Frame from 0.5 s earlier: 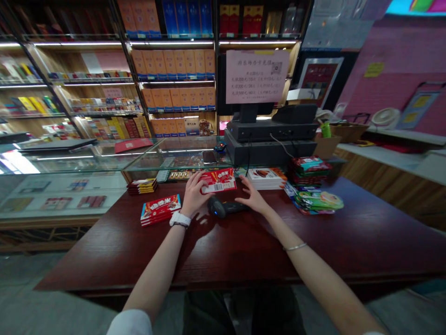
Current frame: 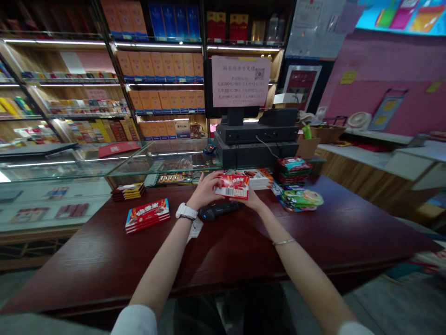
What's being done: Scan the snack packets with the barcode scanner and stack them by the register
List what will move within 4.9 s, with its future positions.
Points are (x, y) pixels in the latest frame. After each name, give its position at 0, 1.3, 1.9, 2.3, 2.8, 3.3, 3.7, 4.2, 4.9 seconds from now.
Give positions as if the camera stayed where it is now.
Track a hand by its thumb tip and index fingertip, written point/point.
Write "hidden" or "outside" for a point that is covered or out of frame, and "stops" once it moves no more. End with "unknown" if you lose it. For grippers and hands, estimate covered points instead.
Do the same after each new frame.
red snack packet: (233, 186) (225, 189) (233, 176) (256, 170) (257, 175) stops
left hand: (223, 197)/(220, 190) (220, 198)/(222, 179) (227, 189)/(223, 172) (251, 181)/(248, 172) (254, 181)/(249, 175) (254, 181)/(250, 176) (258, 190)/(253, 178) (257, 190)/(252, 177) (249, 194)/(248, 179)
right hand: (230, 201)/(234, 172) (231, 198)/(225, 179) (239, 185)/(241, 171) (263, 179)/(265, 168) (264, 179)/(266, 175) (265, 184)/(263, 177) (264, 188)/(262, 178) (264, 190)/(261, 177) (256, 192)/(255, 177)

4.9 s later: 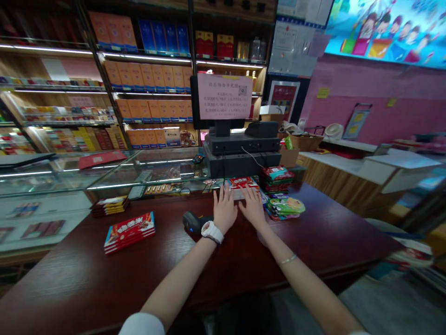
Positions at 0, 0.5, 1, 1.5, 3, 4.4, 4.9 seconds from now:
red snack packet: (130, 227) (130, 227) (130, 227) (125, 229) (159, 198) (205, 188) (206, 196)
left hand: (235, 205)/(234, 190) (190, 223)/(189, 205) (132, 241)/(128, 224) (117, 247)/(112, 233) (151, 216)/(148, 204) (196, 202)/(199, 194) (201, 206)/(206, 202)
right hand: (242, 202)/(241, 188) (201, 219)/(197, 199) (153, 245)/(150, 216) (137, 247)/(140, 222) (176, 209)/(174, 199) (219, 195)/(221, 186) (210, 205)/(211, 187)

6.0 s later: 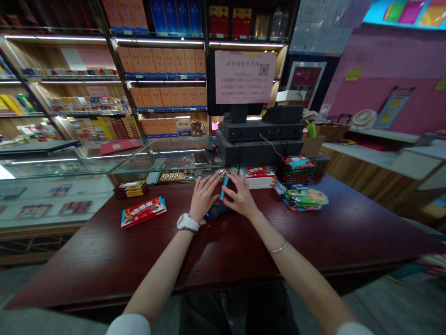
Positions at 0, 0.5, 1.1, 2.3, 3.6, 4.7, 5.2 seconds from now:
red snack packet: (225, 186) (219, 188) (219, 187) (220, 183) (204, 180) (202, 182) (200, 181)
black barcode scanner: (217, 211) (217, 211) (217, 211) (217, 211) (213, 210) (212, 205) (222, 185)
left hand: (217, 194)/(221, 177) (213, 192)/(219, 176) (208, 194)/(215, 176) (212, 195)/(217, 185) (197, 192)/(198, 188) stops
right hand: (225, 196)/(221, 189) (221, 202)/(214, 197) (226, 197)/(222, 180) (230, 193)/(227, 189) (222, 218)/(216, 199) (222, 208)/(214, 196) (226, 195)/(226, 181)

